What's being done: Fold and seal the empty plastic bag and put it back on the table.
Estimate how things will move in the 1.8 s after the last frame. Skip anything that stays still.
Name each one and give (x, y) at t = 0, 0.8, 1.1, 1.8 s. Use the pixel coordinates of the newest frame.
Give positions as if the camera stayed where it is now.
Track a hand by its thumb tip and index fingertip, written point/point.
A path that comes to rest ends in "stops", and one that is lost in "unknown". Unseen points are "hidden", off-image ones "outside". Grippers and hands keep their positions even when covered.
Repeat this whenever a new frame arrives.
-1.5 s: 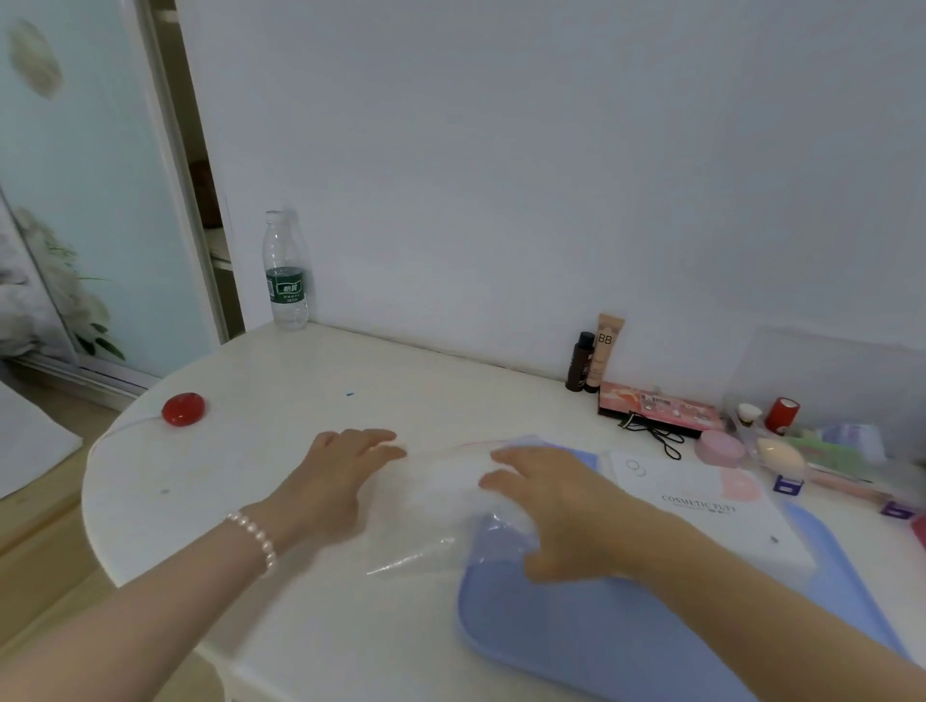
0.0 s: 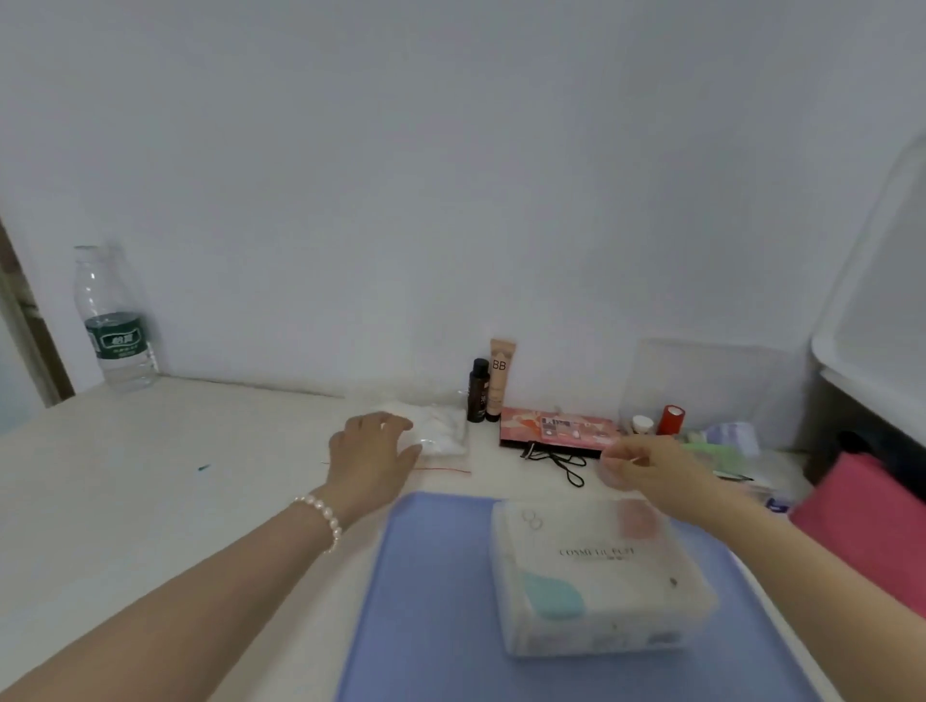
clear plastic zip bag with white contents: (420, 431) (403, 442) stops
white cosmetic puff box: (596, 570) (508, 554) (486, 521) (514, 528)
left hand: (415, 441)/(407, 417) (435, 515)/(412, 483) (420, 484)/(395, 459) (500, 560)/(482, 469)
right hand: (601, 463)/(599, 474) (521, 574)/(572, 494) (494, 536)/(555, 472) (533, 548)/(541, 483)

